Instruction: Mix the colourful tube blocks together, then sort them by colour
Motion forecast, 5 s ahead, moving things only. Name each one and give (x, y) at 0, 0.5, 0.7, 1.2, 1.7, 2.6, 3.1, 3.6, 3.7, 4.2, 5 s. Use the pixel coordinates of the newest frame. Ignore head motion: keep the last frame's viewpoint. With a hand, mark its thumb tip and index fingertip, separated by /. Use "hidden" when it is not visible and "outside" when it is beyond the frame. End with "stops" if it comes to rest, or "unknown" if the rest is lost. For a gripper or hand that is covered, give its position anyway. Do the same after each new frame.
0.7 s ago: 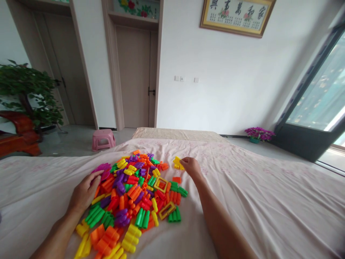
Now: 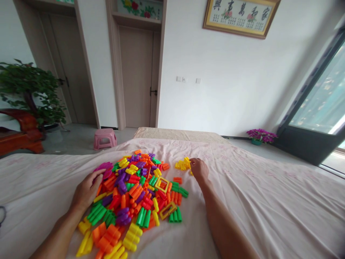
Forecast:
yellow tube block: (157, 173) (157, 173) (159, 170) (188, 156) hidden hidden hidden hidden hidden hidden hidden
yellow tube block: hidden hidden hidden hidden hidden hidden hidden hidden hidden (158, 179) (189, 158)
right hand: (192, 163)/(190, 161) (162, 173)/(165, 177) (164, 173)/(166, 178) (190, 159)/(190, 161) (194, 167)/(194, 169) (164, 177)/(162, 177) (165, 177)/(165, 181) (161, 182)/(159, 180) (161, 182)/(159, 180) (163, 179)/(162, 180) (193, 159)/(191, 158)

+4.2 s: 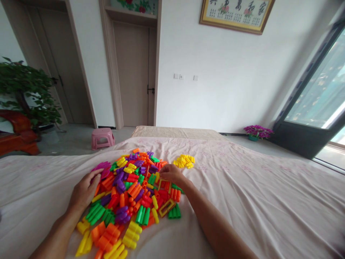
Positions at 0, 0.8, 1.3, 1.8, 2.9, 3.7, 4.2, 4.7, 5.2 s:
yellow tube block: (157, 177) (187, 155) hidden hidden hidden hidden hidden hidden hidden
small yellow tube block: hidden hidden hidden hidden hidden (153, 180) (154, 181) (162, 169) (186, 157)
right hand: (162, 177)/(161, 177) (191, 156)/(190, 155) (192, 160)/(189, 158) (171, 167)/(168, 165) (158, 179)/(157, 176) (161, 174)/(159, 174) (157, 182)/(154, 179) (164, 171)/(162, 170) (190, 159)/(187, 153)

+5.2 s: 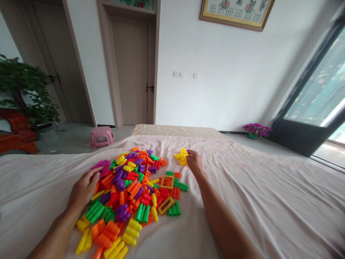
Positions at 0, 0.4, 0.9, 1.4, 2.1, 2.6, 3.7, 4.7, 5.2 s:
small yellow tube block: (155, 181) (155, 181) (154, 181) (181, 158) hidden hidden hidden hidden hidden
orange tube block: (177, 176) (177, 176) (177, 176) (177, 176) (177, 176) (177, 176) (177, 176) (178, 176) (197, 157)
right hand: (189, 157)/(187, 151) (170, 163)/(166, 161) (158, 180)/(157, 178) (183, 158)/(183, 157) (162, 170)/(160, 170) (153, 185)/(151, 184) unknown

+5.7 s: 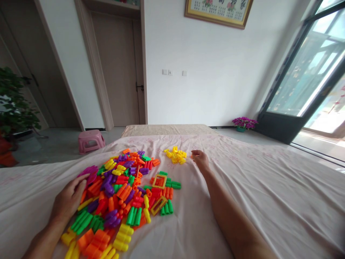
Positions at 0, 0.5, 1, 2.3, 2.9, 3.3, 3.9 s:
orange tube block: (160, 181) (160, 181) (164, 179) (198, 156) (197, 159) stops
yellow square frame block: (160, 181) (160, 181) (156, 182) (155, 182) (155, 182) (157, 179) (143, 185)
left hand: (85, 181)/(88, 176) (84, 180)/(88, 176) (85, 180)/(88, 176) (84, 179)/(88, 176) (82, 181)/(86, 178) (82, 180)/(86, 175) (140, 192)/(145, 178)

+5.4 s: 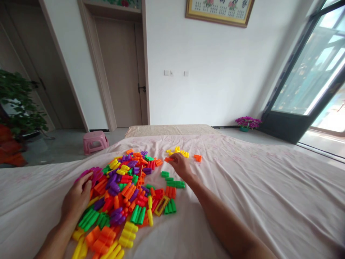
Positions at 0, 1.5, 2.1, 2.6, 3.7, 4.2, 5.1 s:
orange tube block: (158, 163) (158, 163) (158, 170) (170, 157) (197, 156) (197, 156) hidden
orange triple tube block: (170, 192) (170, 192) (170, 192) (170, 192) (170, 192) (170, 189) (192, 157)
right hand: (170, 160)/(170, 160) (161, 167)/(160, 162) (160, 171)/(157, 168) (172, 159)/(171, 154) (171, 193)/(163, 188) (172, 193)/(168, 186) (189, 165)/(188, 155)

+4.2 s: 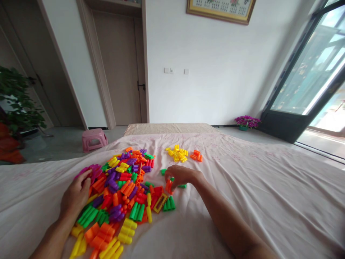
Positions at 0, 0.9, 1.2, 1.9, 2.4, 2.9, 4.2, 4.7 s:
orange triple tube block: (169, 186) (191, 155) stops
orange tube block: hidden hidden hidden hidden (161, 190) (160, 182) (197, 155) (197, 155)
right hand: (171, 190)/(167, 183) (188, 163)/(187, 153) (184, 188)/(173, 170) (165, 193)/(158, 186) (164, 196)/(156, 187) (161, 186)/(162, 180) (153, 187)/(150, 178) (153, 182)/(152, 181)

